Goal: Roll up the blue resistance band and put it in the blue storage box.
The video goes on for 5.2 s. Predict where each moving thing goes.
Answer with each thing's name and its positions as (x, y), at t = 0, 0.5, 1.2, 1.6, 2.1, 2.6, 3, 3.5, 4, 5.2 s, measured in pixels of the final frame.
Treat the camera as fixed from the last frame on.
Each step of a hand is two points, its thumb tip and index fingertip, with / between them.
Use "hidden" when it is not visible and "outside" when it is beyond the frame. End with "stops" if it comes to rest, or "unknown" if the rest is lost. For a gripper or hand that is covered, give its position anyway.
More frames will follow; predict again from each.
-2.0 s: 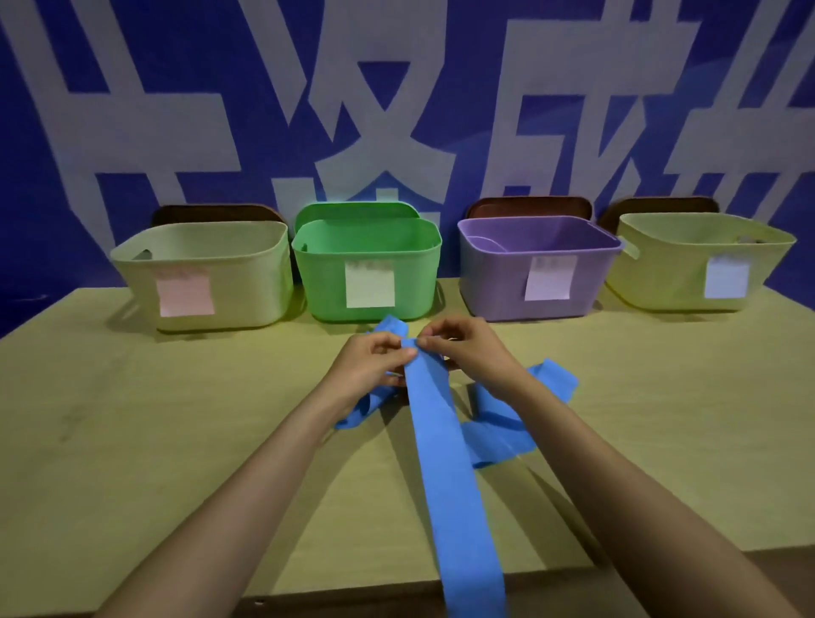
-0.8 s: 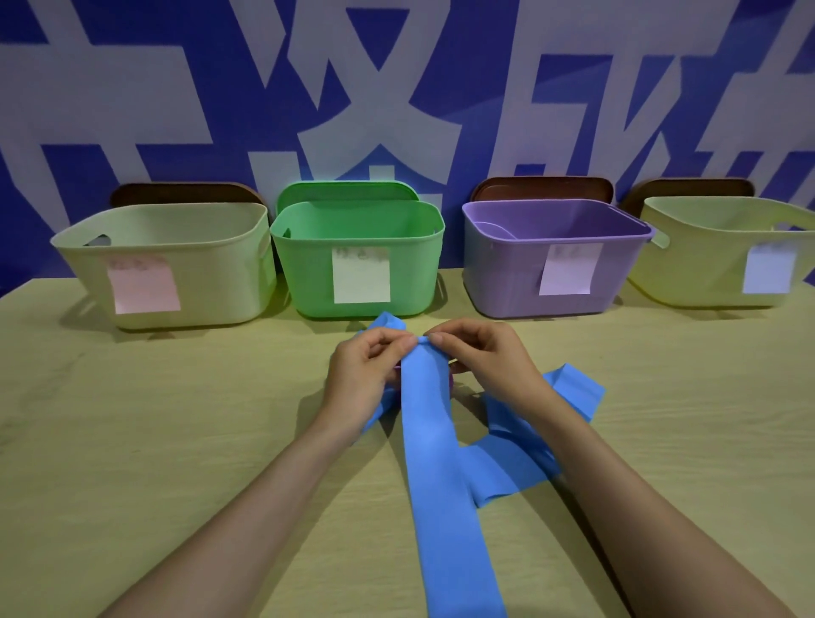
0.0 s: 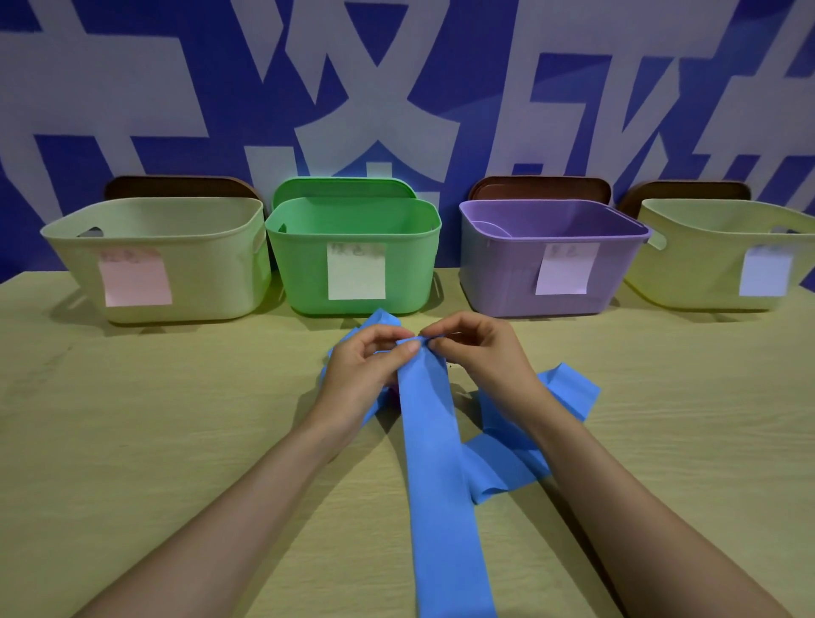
blue resistance band: (437, 474) (433, 475) (432, 470) (427, 468) (417, 460) (413, 462) (418, 464) (422, 461) stops
left hand: (415, 344)/(413, 335) (412, 347)/(408, 336) (418, 351)/(412, 340) (412, 350)/(402, 338) (430, 365)/(421, 344) (432, 373)/(423, 349) (433, 368)/(417, 359) (411, 343)/(428, 341) (414, 345)/(427, 336) (416, 347)/(410, 338)
right hand: (432, 344)/(424, 336) (428, 343)/(417, 336) (424, 351)/(425, 341) (418, 353)/(426, 336) (429, 333)/(431, 333) (425, 340)/(430, 337) (423, 360)/(428, 344) (424, 350)/(423, 330) (428, 349)/(425, 335) (428, 336)/(425, 342)

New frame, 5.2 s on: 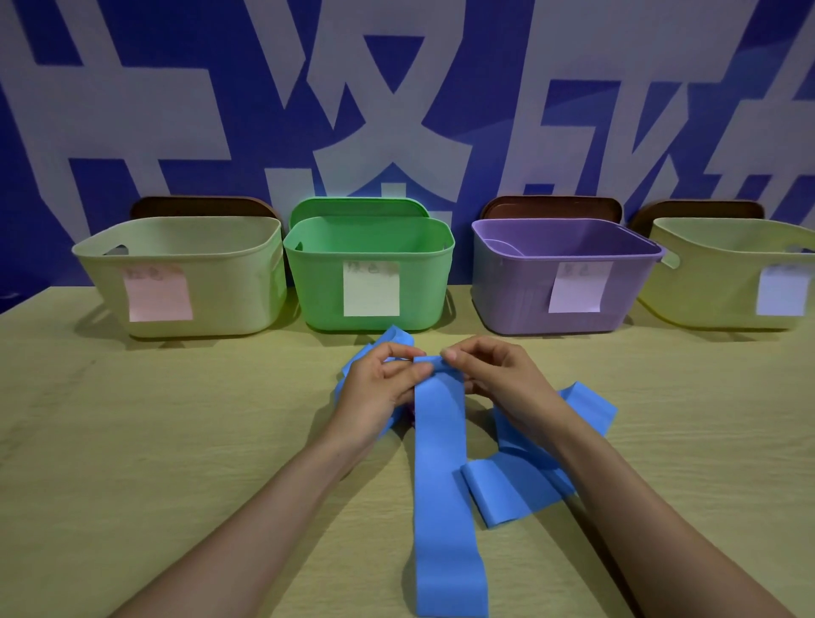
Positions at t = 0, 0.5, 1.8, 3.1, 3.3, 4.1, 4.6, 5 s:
blue resistance band: (442, 478) (449, 468) (440, 439) (432, 417) (439, 406) (431, 392) (440, 381) (435, 382)
left hand: (432, 364)/(425, 356) (441, 387)/(423, 367) (429, 367)/(422, 359) (430, 366)/(419, 351) (437, 381)/(426, 360) (424, 362)/(419, 352) (434, 378)/(426, 360) (431, 360)/(428, 355)
right hand: (444, 354)/(440, 360) (442, 373)/(445, 358) (440, 376)/(439, 353) (440, 366)/(437, 358) (447, 355)/(444, 348) (444, 353)/(438, 342) (448, 353)/(451, 344) (440, 379)/(447, 360)

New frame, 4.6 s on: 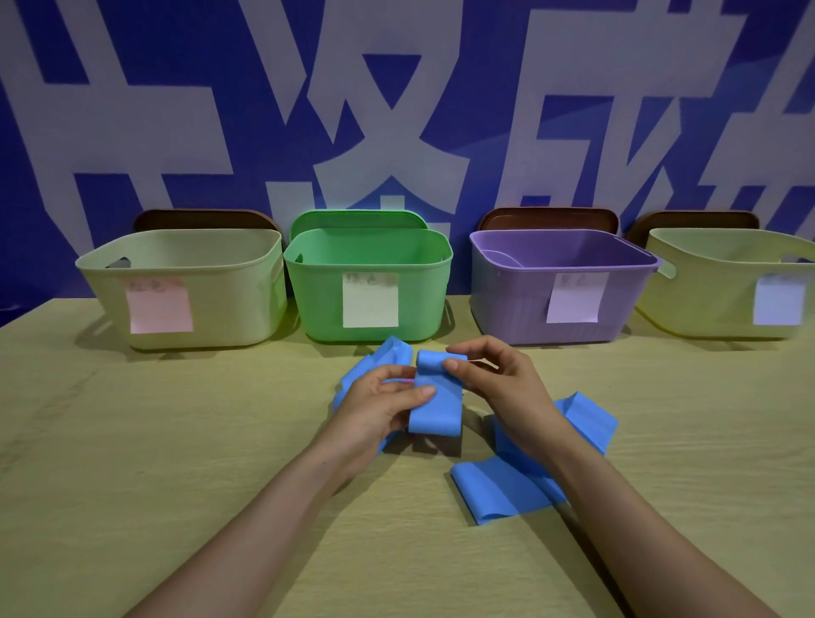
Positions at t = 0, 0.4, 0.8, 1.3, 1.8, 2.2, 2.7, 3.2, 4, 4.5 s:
blue resistance band: (438, 392) (434, 393) (433, 383) (435, 383) (433, 380) (430, 373) (437, 370) (454, 370) (521, 173) (582, 168)
left hand: (433, 390)/(425, 371) (430, 371)/(427, 366) (421, 373)/(419, 358) (430, 397)/(417, 361) (418, 369)/(418, 362) (421, 374)/(417, 356) (424, 372)/(425, 363) (448, 379)/(451, 360) (513, 187)/(511, 179) (575, 181)/(569, 174)
right hand: (446, 364)/(449, 355) (438, 390)/(445, 371) (445, 359)/(440, 356) (441, 370)/(441, 361) (436, 391)/(436, 368) (438, 365)/(436, 369) (438, 375)/(436, 344) (454, 366)/(451, 355) (526, 178)/(520, 184) (581, 171)/(581, 171)

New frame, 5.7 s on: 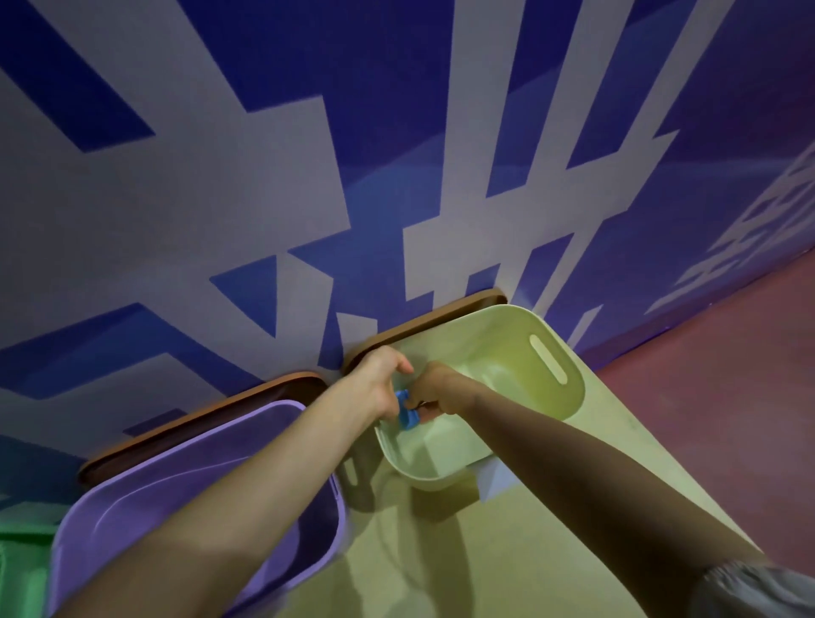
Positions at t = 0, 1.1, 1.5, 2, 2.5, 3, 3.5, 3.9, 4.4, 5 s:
blue resistance band: (406, 409) (395, 429) hidden hidden hidden hidden hidden hidden hidden hidden
left hand: (418, 379)/(396, 382) (386, 378)/(383, 389) outside outside outside outside outside outside unknown
right hand: (405, 406)/(409, 407) (401, 360)/(402, 365) outside outside outside outside outside outside outside outside

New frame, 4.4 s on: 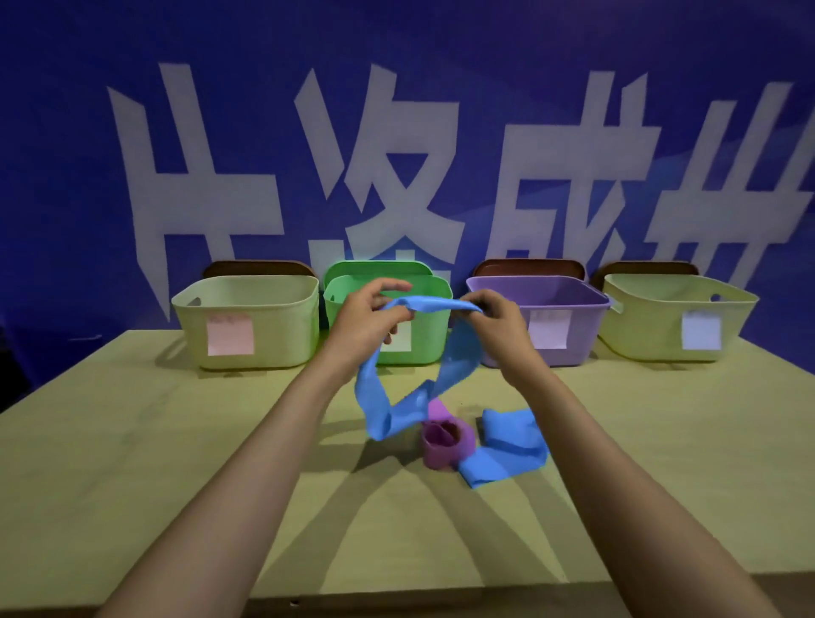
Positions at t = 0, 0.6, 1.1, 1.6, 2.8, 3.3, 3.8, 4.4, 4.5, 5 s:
blue resistance band: (414, 370) (442, 369) (453, 351) (462, 376) (418, 334) (374, 351) (373, 323) (401, 330) (407, 323) (417, 333)
left hand: (409, 312)/(414, 289) (383, 345)/(391, 340) (381, 320)/(389, 317) (404, 357)/(423, 359) (417, 295)/(403, 240) (372, 287)/(356, 264) (307, 296)/(291, 280) (325, 310)/(313, 298) (329, 308)/(317, 299) (321, 307)/(312, 309)
right hand: (459, 315)/(455, 310) (508, 303)/(508, 316) (498, 378)/(495, 342) (490, 302)/(474, 321) (421, 357)/(423, 351) (390, 382)/(393, 368) (442, 333)/(433, 344) (487, 346)/(481, 334) (498, 335)/(496, 324) (486, 326)/(492, 331)

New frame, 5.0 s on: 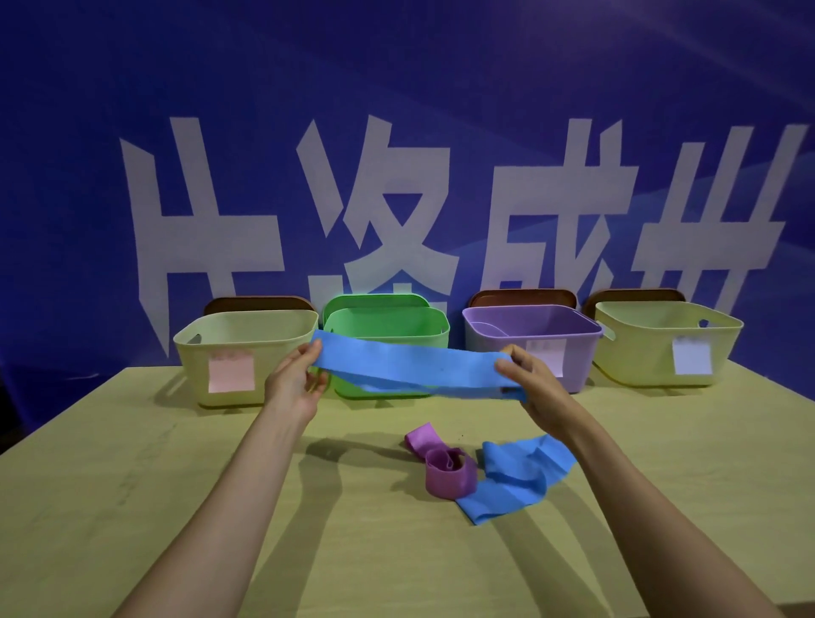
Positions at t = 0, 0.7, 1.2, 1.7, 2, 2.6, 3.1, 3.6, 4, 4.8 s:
blue resistance band: (418, 367) (424, 414) (431, 601) (446, 607) (430, 593) (420, 529) stops
left hand: (325, 344)/(316, 346) (407, 306)/(401, 297) (445, 474)/(437, 449) (439, 484)/(433, 471) (425, 465)/(418, 460) (414, 414)/(408, 414) (416, 419)/(419, 422) (414, 418)/(416, 418) (417, 421)/(418, 420) (421, 435)/(415, 424)
right hand: (484, 360)/(489, 363) (459, 441)/(483, 448) (475, 518)/(473, 506) (462, 500)/(461, 493) (434, 464)/(439, 469) (420, 416)/(421, 416) (426, 419)/(419, 416) (425, 417)/(419, 415) (427, 417)/(422, 419) (423, 429)/(427, 421)

